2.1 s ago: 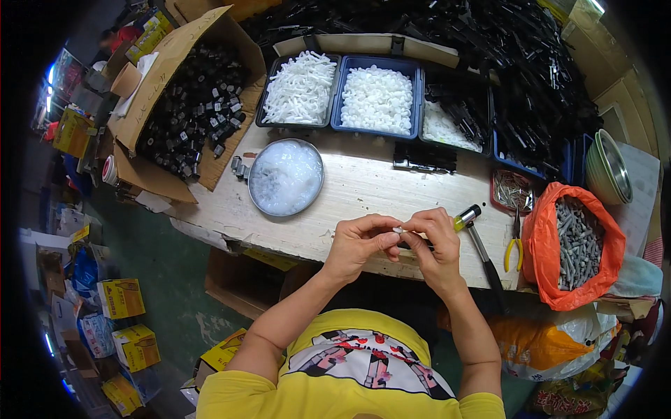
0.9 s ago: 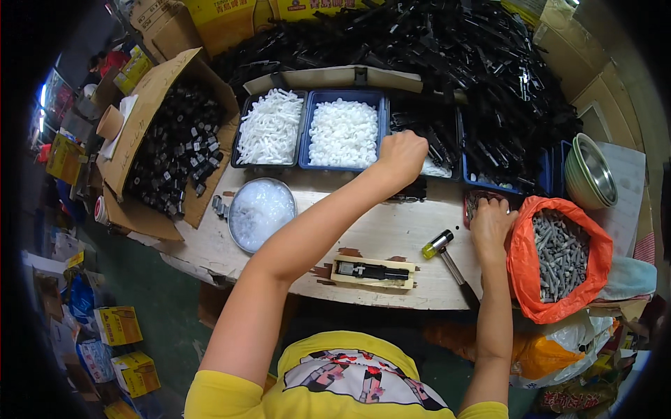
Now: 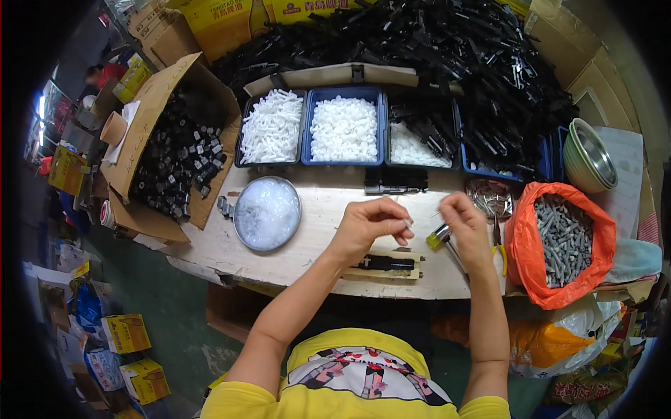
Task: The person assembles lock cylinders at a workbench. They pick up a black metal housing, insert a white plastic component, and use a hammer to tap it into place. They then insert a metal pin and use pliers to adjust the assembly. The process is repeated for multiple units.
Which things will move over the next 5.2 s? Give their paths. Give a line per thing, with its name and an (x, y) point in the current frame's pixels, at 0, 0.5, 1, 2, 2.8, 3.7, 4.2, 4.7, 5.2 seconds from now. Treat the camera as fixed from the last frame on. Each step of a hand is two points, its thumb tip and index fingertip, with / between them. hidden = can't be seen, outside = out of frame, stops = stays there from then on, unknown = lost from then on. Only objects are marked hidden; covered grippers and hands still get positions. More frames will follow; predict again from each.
small white plastic piece: (408, 223) (392, 248) (377, 264) hidden hidden hidden hidden hidden hidden
small white plastic piece: hidden hidden hidden hidden (451, 203) (392, 256) (388, 266) (378, 259) (378, 259)
left hand: (401, 225)/(406, 220) (383, 252)/(388, 246) (372, 267)/(375, 251) (467, 177)/(471, 168) (449, 198)/(448, 205) (392, 265)/(395, 254) (381, 273)/(389, 261) (370, 264)/(374, 251) (365, 264)/(368, 255)
right hand: (440, 207)/(440, 211) (393, 238)/(394, 238) (385, 265)/(384, 261) (484, 203)/(483, 197) (460, 213)/(463, 213) (414, 257)/(417, 254) (400, 270)/(399, 265) (387, 268)/(388, 260) (390, 265)/(390, 262)

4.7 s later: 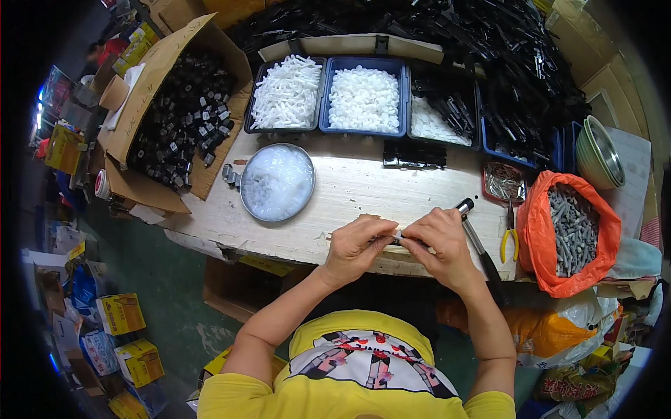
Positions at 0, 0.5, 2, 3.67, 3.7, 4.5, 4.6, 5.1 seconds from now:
white plastic stick: hidden hidden hidden (256, 182) (257, 181) (345, 221) (350, 223) (375, 224)
gray plastic rod: hidden hidden hidden (518, 204) (515, 205) (383, 228) stops
left hand: (388, 239)/(393, 226) (381, 239)/(385, 230) (309, 92)/(312, 81) (250, 189)/(251, 183) (250, 188)/(251, 182) (341, 213)/(345, 207) (348, 217)/(352, 211) (365, 223)/(371, 219)
right hand: (406, 243)/(409, 235) (407, 241)/(408, 238) (562, 236)/(567, 227) (527, 218)/(526, 206) (521, 217)/(520, 205) (394, 235)/(392, 224) (394, 236)/(395, 224) (407, 242)/(398, 231)

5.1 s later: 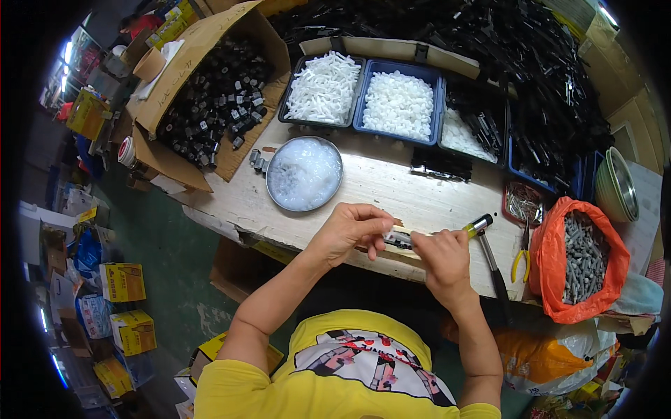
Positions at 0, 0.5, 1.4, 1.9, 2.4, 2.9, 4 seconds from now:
black housing cover: hidden hidden hidden hidden hidden (468, 124) (419, 239)
gray plastic rod: (405, 236) (434, 248) (429, 249) (427, 248) (433, 249) (433, 249) hidden
left hand: (387, 224)/(393, 222) (411, 253)/(415, 232) (410, 253)/(408, 250) (406, 254)/(406, 251) (407, 256)/(408, 253) (407, 253)/(408, 250) (403, 245)/(407, 231)
right hand: (424, 249)/(418, 236) (453, 257)/(453, 251) (443, 250)/(450, 251) (439, 249)/(449, 252) (482, 116)/(479, 96) (480, 123)/(469, 114) (430, 250)/(439, 235)

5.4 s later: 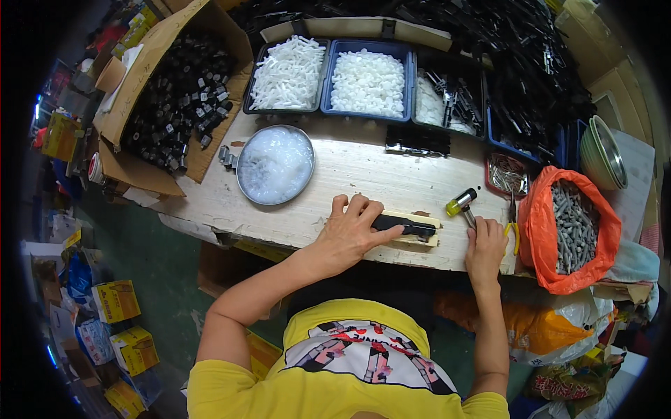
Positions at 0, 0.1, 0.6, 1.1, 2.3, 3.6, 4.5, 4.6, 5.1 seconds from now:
yellow-faced mallet: (475, 228) (477, 231) (458, 256) (455, 253) (447, 245) (462, 230) stops
yellow-handled pliers: (512, 222) (512, 222) (512, 222) (512, 222) (512, 222) (441, 254) (419, 269) (418, 275) (489, 217)
black housing half: (403, 228) (403, 228) (403, 228) (403, 228) (403, 228) (374, 256) (356, 273) (353, 282) (246, 278)
black housing cover: (403, 224) (404, 225) (404, 226) (401, 224) (395, 224) (374, 254) (355, 271) (352, 280) (246, 277)
left hand: (367, 232)/(400, 229) (366, 231)/(399, 230) (369, 234)/(399, 230) (365, 225)/(393, 195) (343, 234)/(349, 182) (390, 237)/(397, 226) (374, 246)/(386, 251) (369, 250)/(382, 261) (258, 280)/(247, 261)
right hand: (472, 232)/(477, 220) (472, 232)/(476, 221) (448, 253)/(454, 243) (443, 247)/(450, 238) (438, 238)/(441, 223) (432, 264)/(430, 260) (410, 278)/(423, 272) (410, 283)/(423, 277) (480, 224)/(488, 229)

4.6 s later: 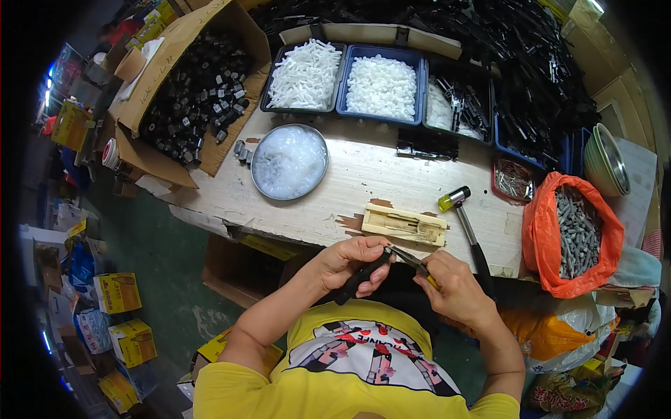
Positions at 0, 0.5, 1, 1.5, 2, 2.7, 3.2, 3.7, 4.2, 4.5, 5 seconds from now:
yellow-handled pliers: (425, 272) (498, 218) (515, 202) (505, 230) (510, 232) stops
small red tray of metal pins: (513, 180) (513, 180) (513, 180) (513, 180) (514, 181) (500, 177) (500, 178) (484, 174) (493, 184) stops
black housing half: (362, 277) (254, 272) hidden hidden hidden hidden hidden hidden hidden hidden hidden
black housing cover: (361, 274) (254, 271) hidden hidden hidden hidden hidden hidden hidden hidden hidden
left hand: (378, 245)/(391, 257) (265, 274)/(255, 256) (277, 257)/(269, 243) (394, 217)/(395, 208) (486, 174)/(481, 163) (469, 164)/(468, 155) (470, 165)/(465, 159) (460, 161)/(452, 155) (472, 171)/(466, 162) stops
right hand: (417, 281)/(429, 275) (486, 226)/(494, 232) (497, 209)/(504, 209) (485, 234)/(494, 235) (500, 216)/(504, 205) (488, 218)/(490, 200) (514, 198)/(524, 187) (508, 188)/(507, 182) (518, 198)/(518, 195) (501, 205)/(501, 199) (492, 206)/(493, 202)

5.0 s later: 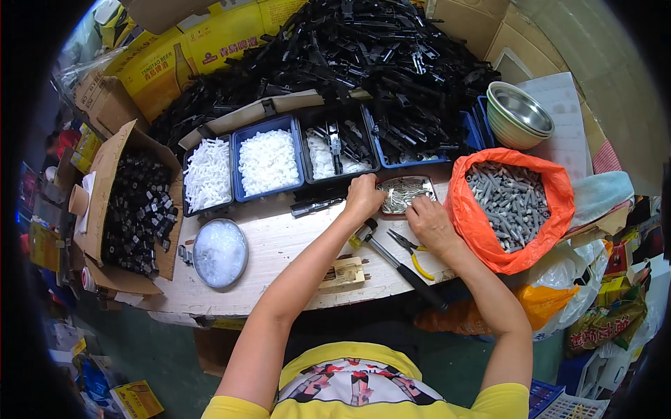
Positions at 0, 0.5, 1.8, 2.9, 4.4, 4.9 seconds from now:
black housing half: (320, 206) (320, 206) (324, 204) (335, 264) (335, 270) (340, 273)
small gray metal cap: hidden (182, 253) (190, 267) (186, 272) (311, 273) (310, 278)
left hand: (382, 194)/(376, 186) (354, 201)/(354, 190) (196, 269)/(188, 259) (189, 274)/(186, 266) (305, 263)/(301, 261) (281, 169)/(276, 168)
right hand: (412, 219)/(412, 215) (412, 234)/(415, 223) (329, 209)/(319, 206) (340, 274)/(327, 272) (347, 262)/(341, 255) (404, 196)/(403, 192)

